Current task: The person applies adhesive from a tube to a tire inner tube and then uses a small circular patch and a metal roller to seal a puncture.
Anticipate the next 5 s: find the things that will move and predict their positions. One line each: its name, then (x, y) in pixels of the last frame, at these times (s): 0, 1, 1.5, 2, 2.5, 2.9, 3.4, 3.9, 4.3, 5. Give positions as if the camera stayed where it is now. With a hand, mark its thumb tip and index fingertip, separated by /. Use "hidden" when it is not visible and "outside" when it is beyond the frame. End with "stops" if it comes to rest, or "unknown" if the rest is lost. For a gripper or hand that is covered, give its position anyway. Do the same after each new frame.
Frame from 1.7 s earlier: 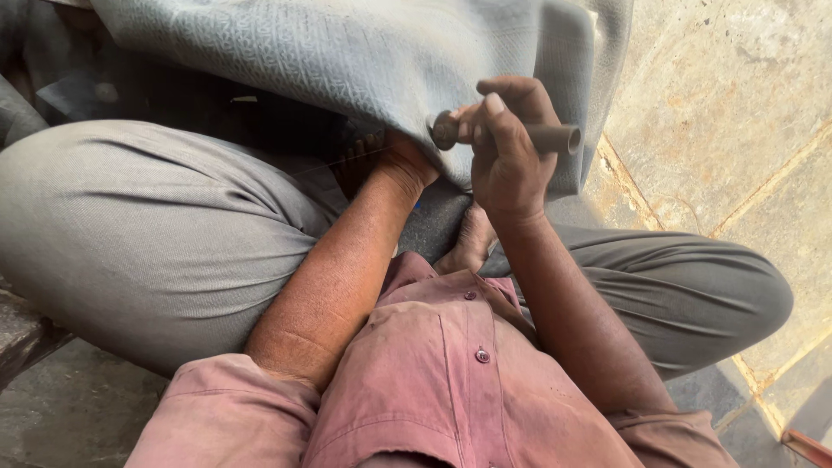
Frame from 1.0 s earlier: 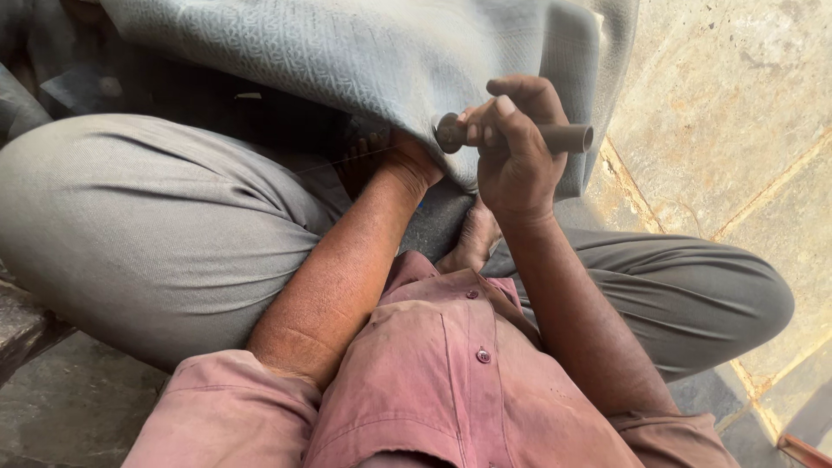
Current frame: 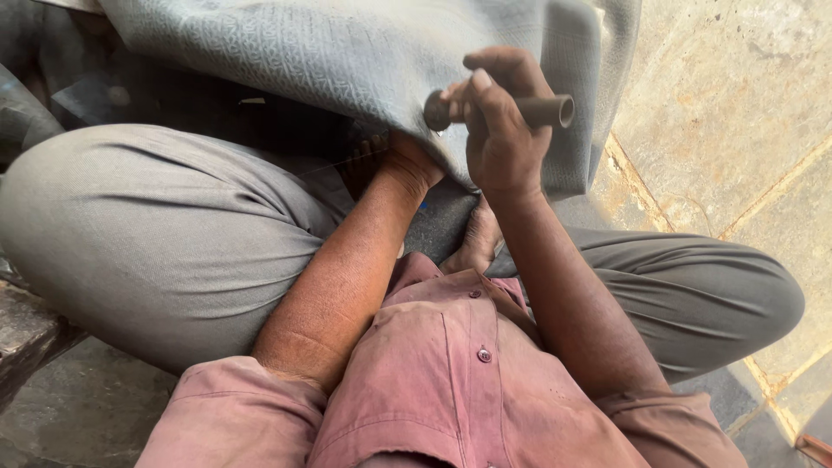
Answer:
metal pipe tool with a round head: (501, 110) (503, 111) (505, 105) (511, 125) (513, 124) (516, 115) (502, 118) (513, 132) (509, 124) (515, 132)
right hand: (483, 79)/(475, 63) (489, 83)/(482, 66) (493, 77)/(488, 63) (494, 88)/(489, 72) (496, 91)/(491, 77) (501, 87)/(495, 72) (486, 85)/(482, 69) stops

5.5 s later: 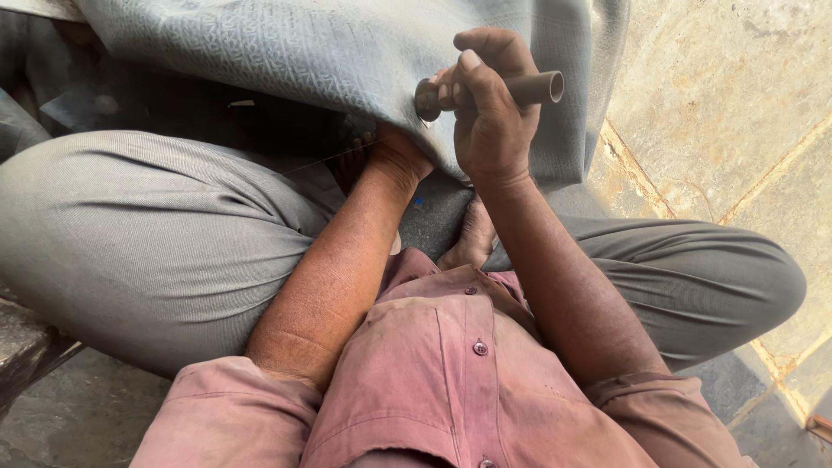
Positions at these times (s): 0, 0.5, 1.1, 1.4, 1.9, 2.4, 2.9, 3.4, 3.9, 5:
metal pipe tool with a round head: (491, 94) (492, 113) (484, 97) (494, 107) (490, 96) (501, 117) (503, 114) (495, 104) (508, 123) (504, 120)
right hand: (472, 68)/(466, 48) (467, 80)/(460, 61) (465, 73)/(458, 59) (474, 78)/(468, 62) (474, 72)/(469, 53) (480, 80)/(475, 62) stops

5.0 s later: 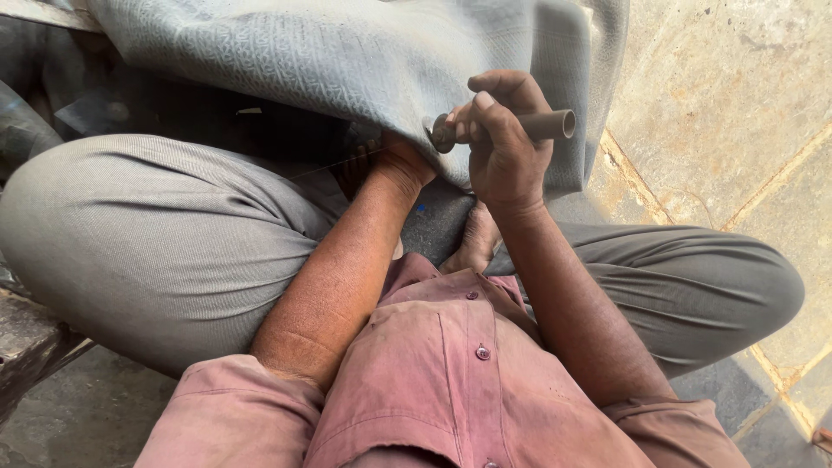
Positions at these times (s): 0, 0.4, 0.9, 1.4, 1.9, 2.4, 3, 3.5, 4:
metal pipe tool with a round head: (504, 129) (500, 123) (505, 126) (490, 98) (494, 111) (501, 121) (493, 102) (496, 116) (512, 120)
right hand: (480, 92)/(475, 76) (476, 91)/(470, 73) (483, 90)/(478, 72) (468, 73)/(464, 56) (473, 83)/(468, 66) (477, 86)/(472, 69) (473, 77)/(470, 60) (478, 83)/(473, 67) (489, 94)/(486, 80)

